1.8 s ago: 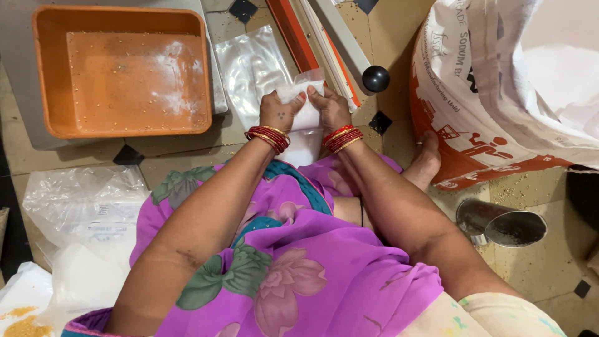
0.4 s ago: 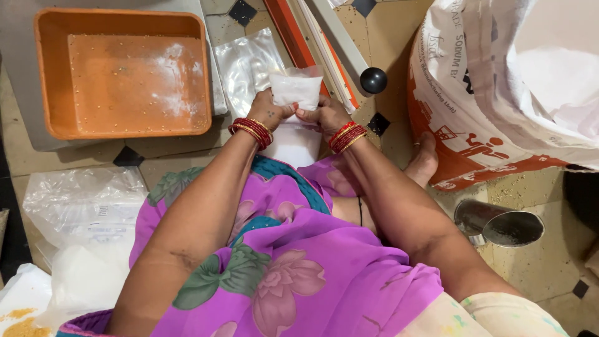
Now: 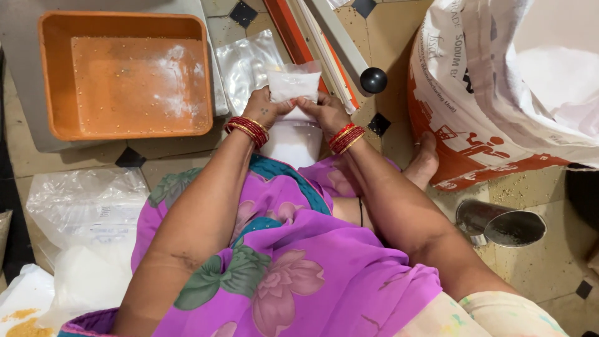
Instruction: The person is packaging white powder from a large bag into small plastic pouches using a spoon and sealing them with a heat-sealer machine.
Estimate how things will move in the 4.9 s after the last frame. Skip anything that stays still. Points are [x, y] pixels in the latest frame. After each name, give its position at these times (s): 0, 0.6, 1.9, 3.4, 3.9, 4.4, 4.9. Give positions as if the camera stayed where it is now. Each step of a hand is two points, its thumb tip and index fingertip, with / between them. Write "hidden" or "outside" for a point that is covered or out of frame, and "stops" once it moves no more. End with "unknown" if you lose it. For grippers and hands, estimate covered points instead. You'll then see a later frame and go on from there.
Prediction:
small clear plastic pouch: hidden hidden [279, 127] [278, 108] [279, 106] [283, 114] [260, 90]
left hand: [295, 104]/[287, 95] [292, 93]/[288, 92] [225, 44]/[219, 42] [269, 84]/[260, 90] [278, 84]/[274, 73] [282, 101]/[280, 104] [214, 44]/[239, 71]
right hand: [299, 99]/[296, 98] [297, 103]/[297, 98] [291, 147]/[290, 114] [301, 73]/[301, 77] [296, 70]/[299, 81] [288, 77]/[294, 84] [298, 80]/[298, 69]

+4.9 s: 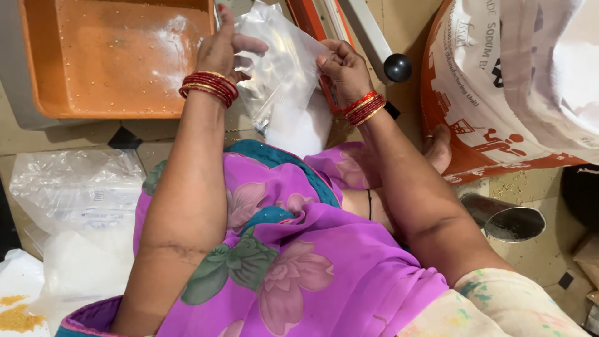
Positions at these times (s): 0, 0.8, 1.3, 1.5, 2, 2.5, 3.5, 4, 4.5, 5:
small clear plastic pouch: [279, 67] [274, 88] [284, 82] [282, 83] [283, 82] [281, 81] [279, 79] [279, 71] [339, 46] outside
steel spoon: hidden hidden [528, 73] [531, 61] [545, 30] [546, 38] [546, 52] [531, 49] [564, 45] outside
left hand: [234, 12]/[258, 45] [265, 82]/[280, 53] [283, 80]/[284, 45] [284, 79]/[282, 48] [283, 78]/[282, 49] [283, 79]/[283, 48] [281, 79]/[280, 49] [280, 79]/[279, 41] [335, 63]/[351, 21] outside
right hand: [319, 59]/[319, 46] [426, 74]/[444, 51] [518, 76]/[543, 88] [540, 69]/[560, 82] [559, 63]/[571, 54] outside [573, 61]/[573, 65] [539, 57]/[540, 59] [580, 75]/[588, 62] outside

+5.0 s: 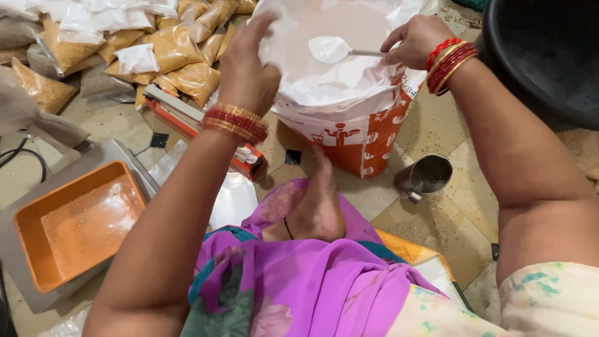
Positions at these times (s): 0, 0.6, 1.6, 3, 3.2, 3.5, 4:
small clear plastic pouch: [273, 42] hidden [310, 49] hidden [326, 59] [323, 59] [306, 41]
steel spoon: [356, 52] [377, 55] [352, 52] hidden [352, 54] [348, 51] [342, 46]
left hand: [262, 64]/[275, 18] [308, 62]/[313, 60] [302, 57]/[303, 42] [312, 65]/[311, 59] [315, 70]/[314, 62] [322, 59]/[313, 58] [302, 47]/[304, 19]
right hand: [387, 63]/[388, 50] [415, 58]/[418, 44] [364, 50]/[366, 44] unknown

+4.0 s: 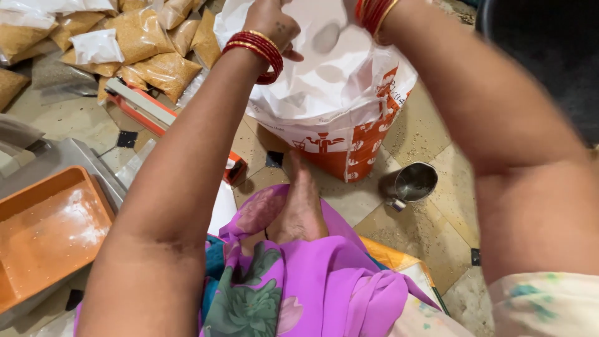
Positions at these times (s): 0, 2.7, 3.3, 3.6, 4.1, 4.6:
small clear plastic pouch: [292, 28] [122, 213] stops
steel spoon: [332, 32] hidden [150, 194] [115, 206] [144, 178] hidden
left hand: [288, 34]/[289, 1] outside outside outside outside outside

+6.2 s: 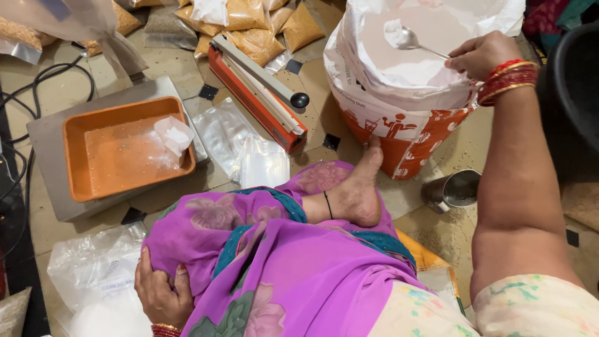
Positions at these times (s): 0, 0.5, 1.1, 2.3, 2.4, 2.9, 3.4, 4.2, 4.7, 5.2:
steel spoon: [423, 48] [406, 37] [197, 126] [194, 123] [194, 123] [207, 120] [187, 128] [175, 140] [193, 140] [174, 141]
left hand: [182, 266]/[170, 284] [188, 263]/[178, 278] [195, 264]/[184, 277] [195, 261]/[185, 271] stops
right hand: [450, 65]/[455, 58] [458, 48]/[460, 38] [239, 117]/[239, 113] [238, 123]/[239, 115] [239, 122]/[240, 115] [252, 120]/[253, 112] [229, 117]/[231, 116] [213, 130]/[217, 130] [230, 137]/[230, 129] [206, 132]/[215, 135]

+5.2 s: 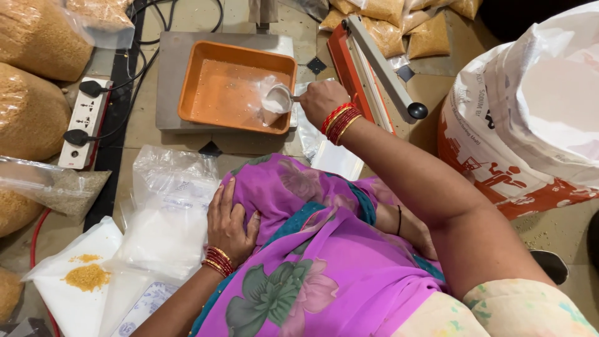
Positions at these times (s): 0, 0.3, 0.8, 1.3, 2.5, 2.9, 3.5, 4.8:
small clear plastic pouch: [273, 101] [273, 101] [268, 97] [271, 98] [281, 95] [282, 104] [298, 91] [353, 140]
steel spoon: [291, 98] [287, 96] [288, 94] [300, 97] outside [597, 127] [574, 150] hidden
left hand: [256, 213]/[242, 216] [256, 211]/[241, 214] [270, 110]/[264, 109] [268, 113]/[264, 101] [255, 163]/[244, 153] [277, 138]/[280, 120] [298, 108]/[293, 104] [344, 139]/[342, 143]
right hand: [312, 103]/[316, 108] [315, 96]/[316, 98] [318, 95]/[313, 91] [327, 110]/[327, 100] outside [526, 140]/[528, 129] [405, 186]/[403, 165] [353, 137]/[360, 129]

